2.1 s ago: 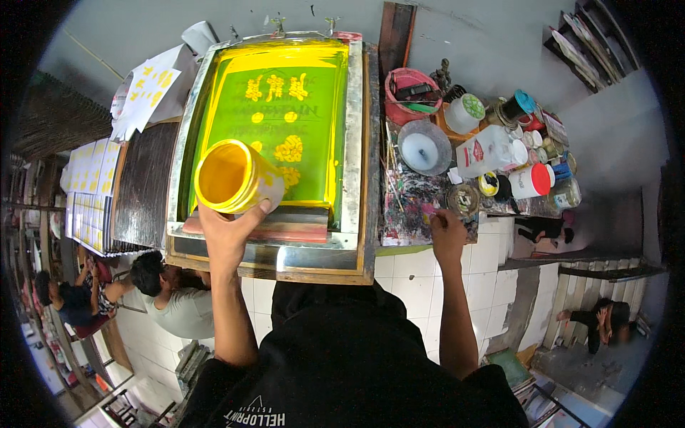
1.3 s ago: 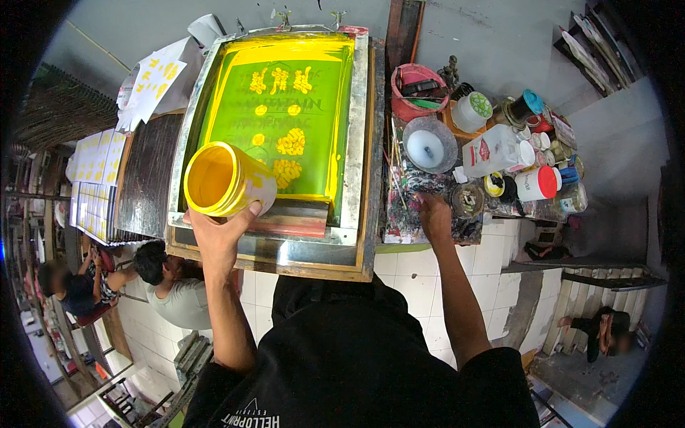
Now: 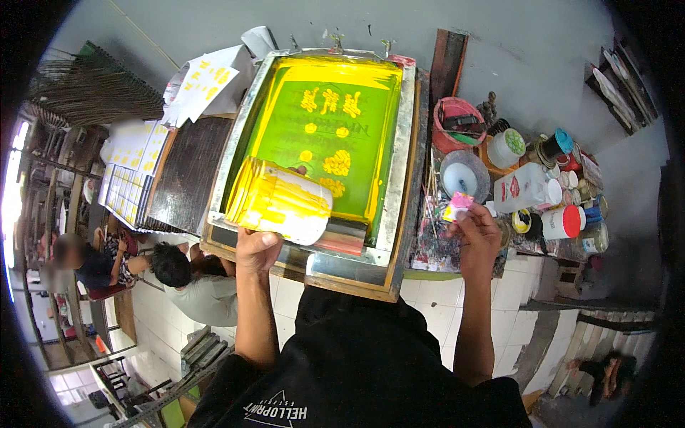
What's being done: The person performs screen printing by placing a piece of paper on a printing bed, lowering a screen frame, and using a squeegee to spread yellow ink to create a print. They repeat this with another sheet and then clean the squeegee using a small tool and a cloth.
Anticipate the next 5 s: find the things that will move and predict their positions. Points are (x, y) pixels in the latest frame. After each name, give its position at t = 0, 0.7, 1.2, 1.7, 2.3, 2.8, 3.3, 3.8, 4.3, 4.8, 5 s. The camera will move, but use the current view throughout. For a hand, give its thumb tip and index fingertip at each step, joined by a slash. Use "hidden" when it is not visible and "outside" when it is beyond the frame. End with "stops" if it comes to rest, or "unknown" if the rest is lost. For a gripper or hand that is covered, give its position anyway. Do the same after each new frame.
open jar of yellow ink: (278, 201) (285, 194) (279, 194) (262, 202) (255, 208) (243, 205) (243, 203) (250, 208) (234, 200) (261, 203) (273, 207)
small pink and white scraper card: (458, 207) (193, 268) (175, 273) (284, 210) (301, 200) (302, 200) (305, 213) (311, 205) (327, 188) (308, 194) (285, 203)
left hand: (277, 236)/(271, 169) (294, 229)/(278, 167) (288, 231)/(272, 167) (255, 241)/(261, 158) (274, 251)/(244, 162) (240, 247)/(230, 156) (239, 243)/(231, 156) (272, 243)/(229, 162) (235, 240)/(226, 155) (284, 239)/(252, 163) (296, 238)/(263, 169)
right hand: (459, 215)/(459, 205) (369, 199)/(366, 187) (369, 202)/(365, 187) (347, 208)/(345, 194) (336, 204)/(338, 195) (327, 203)/(324, 196) (321, 212)/(321, 205) (332, 205)/(333, 196) (334, 190)/(330, 185) (327, 200)/(327, 192) (319, 205)/(320, 194)

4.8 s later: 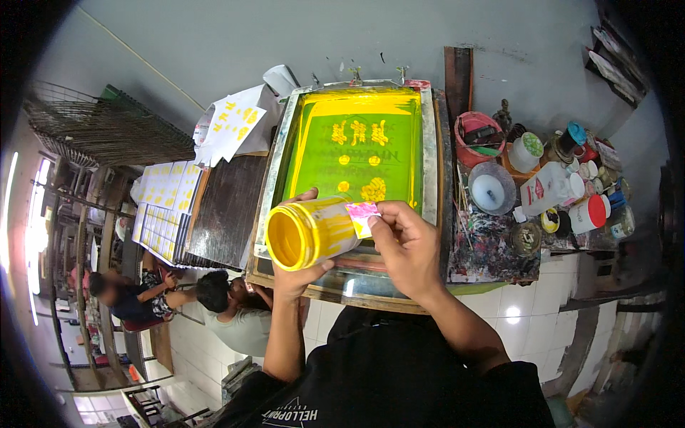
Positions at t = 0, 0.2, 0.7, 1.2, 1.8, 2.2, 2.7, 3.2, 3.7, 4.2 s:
open jar of yellow ink: (310, 232) (320, 236) (309, 231) (299, 223) (296, 217) (292, 214) (295, 215) (295, 217) (300, 224) (304, 221)
small pink and white scraper card: (363, 218) (350, 228) (335, 225) (333, 220) (329, 216) (325, 213) (324, 212) (327, 212) (314, 207) (321, 219)
left hand: (334, 263)/(297, 197) (345, 263)/(308, 202) (339, 250)/(296, 200) (329, 242)/(285, 193) (325, 233)/(278, 188) (324, 232)/(280, 185) (324, 233)/(282, 188) (326, 236)/(282, 188) (328, 248)/(292, 191) (326, 240)/(294, 194)
right hand: (372, 224)/(370, 217) (365, 229)/(365, 220) (350, 224)/(349, 214) (342, 220)/(341, 215) (337, 217)/(335, 215) (331, 215)/(330, 211) (332, 211)/(327, 211) (334, 211)/(329, 208) (324, 207)/(323, 200) (329, 218)/(328, 212)

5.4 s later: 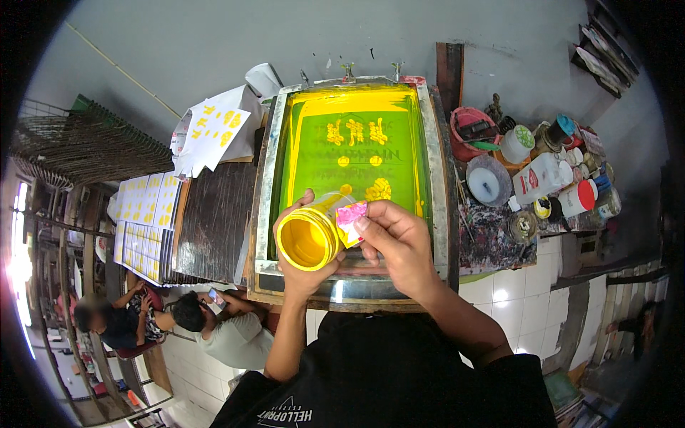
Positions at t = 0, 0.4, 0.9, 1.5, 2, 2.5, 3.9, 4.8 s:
open jar of yellow ink: (314, 233) (316, 236) (321, 227) (347, 220) (345, 227) (326, 229) (319, 230) (325, 218)
small pink and white scraper card: (352, 224) (338, 216) (355, 222) (352, 233) (362, 256) (385, 212) (337, 210) (359, 206)
left hand: (344, 251)/(299, 202) (348, 261)/(305, 203) (348, 248)/(308, 199) (349, 247)/(336, 198) (349, 252)/(333, 206) (327, 263)/(326, 199) (325, 267)/(313, 200) (347, 247)/(320, 203)
right hand: (358, 222)/(350, 221) (349, 217)/(345, 212) (362, 221)/(356, 215) (374, 237)/(367, 227) (382, 258)/(370, 256) (392, 221)/(391, 205) (351, 215)/(352, 208) (365, 213)/(367, 209)

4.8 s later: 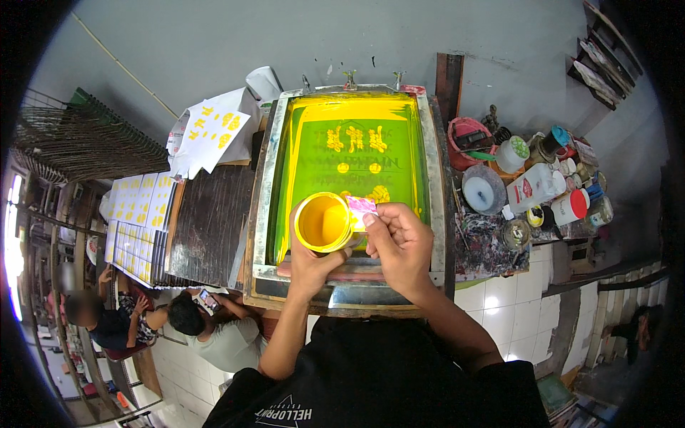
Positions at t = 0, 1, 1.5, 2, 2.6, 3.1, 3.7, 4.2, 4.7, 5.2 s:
open jar of yellow ink: (325, 224) (352, 232) (350, 232) (327, 249) (325, 242) (326, 238) (330, 236) (329, 233) (327, 229) (324, 224)
small pink and white scraper card: (362, 213) (364, 254) (370, 265) (367, 203) (356, 204) (362, 199) (363, 199) (363, 200) (362, 201) (361, 207)
left hand: (347, 253)/(321, 209) (354, 254)/(339, 208) (348, 260)/(340, 209) (313, 288)/(330, 213) (314, 287)/(325, 217) (321, 279)/(322, 213) (327, 275)/(324, 213) (331, 271)/(328, 210) (335, 262)/(329, 209) (336, 253)/(318, 206)
right hand: (368, 220)/(370, 216) (385, 257)/(374, 254) (390, 268)/(380, 259) (370, 220)/(375, 214) (359, 217)/(363, 215) (365, 211)/(366, 212) (367, 209)/(368, 211) (366, 210)/(370, 212) (365, 210)/(370, 213) (366, 215)/(366, 217)

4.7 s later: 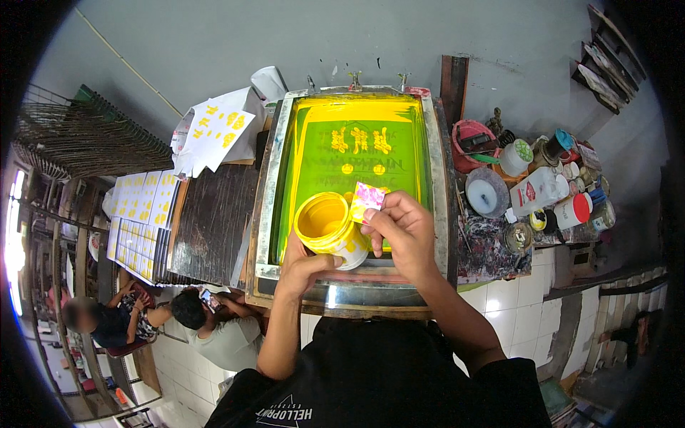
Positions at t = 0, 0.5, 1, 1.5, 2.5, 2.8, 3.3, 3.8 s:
small pink and white scraper card: (366, 202) (365, 208) (358, 240) (381, 221) (343, 211) (352, 207) (352, 200) (350, 211)
left hand: (338, 263)/(333, 209) (339, 254)/(322, 206) (346, 258)/(335, 207) (330, 261)/(326, 205) (320, 274)/(318, 208) (320, 273)/(317, 210) (326, 275)/(318, 209) (328, 269)/(320, 205)
right hand: (369, 211)/(374, 214) (370, 217)/(370, 218) (376, 240)/(375, 235) (388, 226)/(392, 215) (342, 226)/(355, 228) (353, 221)/(365, 222) (351, 214)/(363, 214) (353, 223)/(363, 225)

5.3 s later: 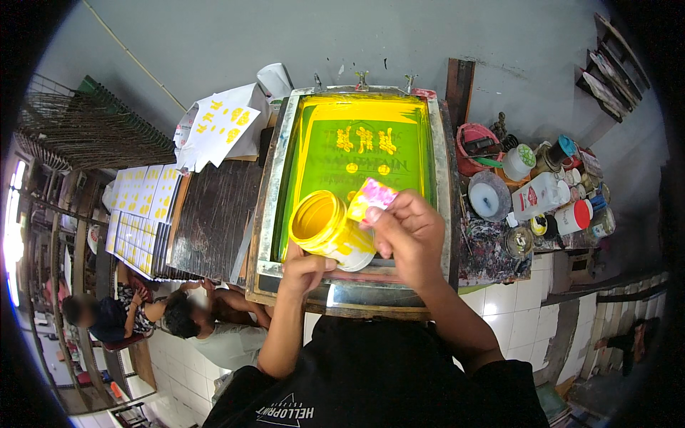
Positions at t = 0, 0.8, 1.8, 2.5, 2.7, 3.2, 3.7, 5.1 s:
open jar of yellow ink: (331, 230) (327, 233) (326, 234) (328, 227) (328, 227) (330, 227) (330, 226) (364, 224)
small pink and white scraper card: (371, 200) (359, 203) (362, 207) (375, 199) (374, 198) (369, 204) (376, 211) (398, 222)
left hand: (329, 266)/(326, 206) (319, 273)/(323, 209) (319, 275)/(321, 211) (332, 267)/(326, 203) (331, 268)/(328, 204) (332, 268)/(330, 203) (336, 260)/(329, 204) (356, 255)/(358, 195)
right hand: (372, 214)/(380, 217) (360, 215)/(368, 218) (362, 218)/(372, 221) (376, 213)/(385, 215) (378, 210)/(385, 211) (372, 216)/(378, 215) (379, 221)/(386, 225) (411, 224)/(415, 214)

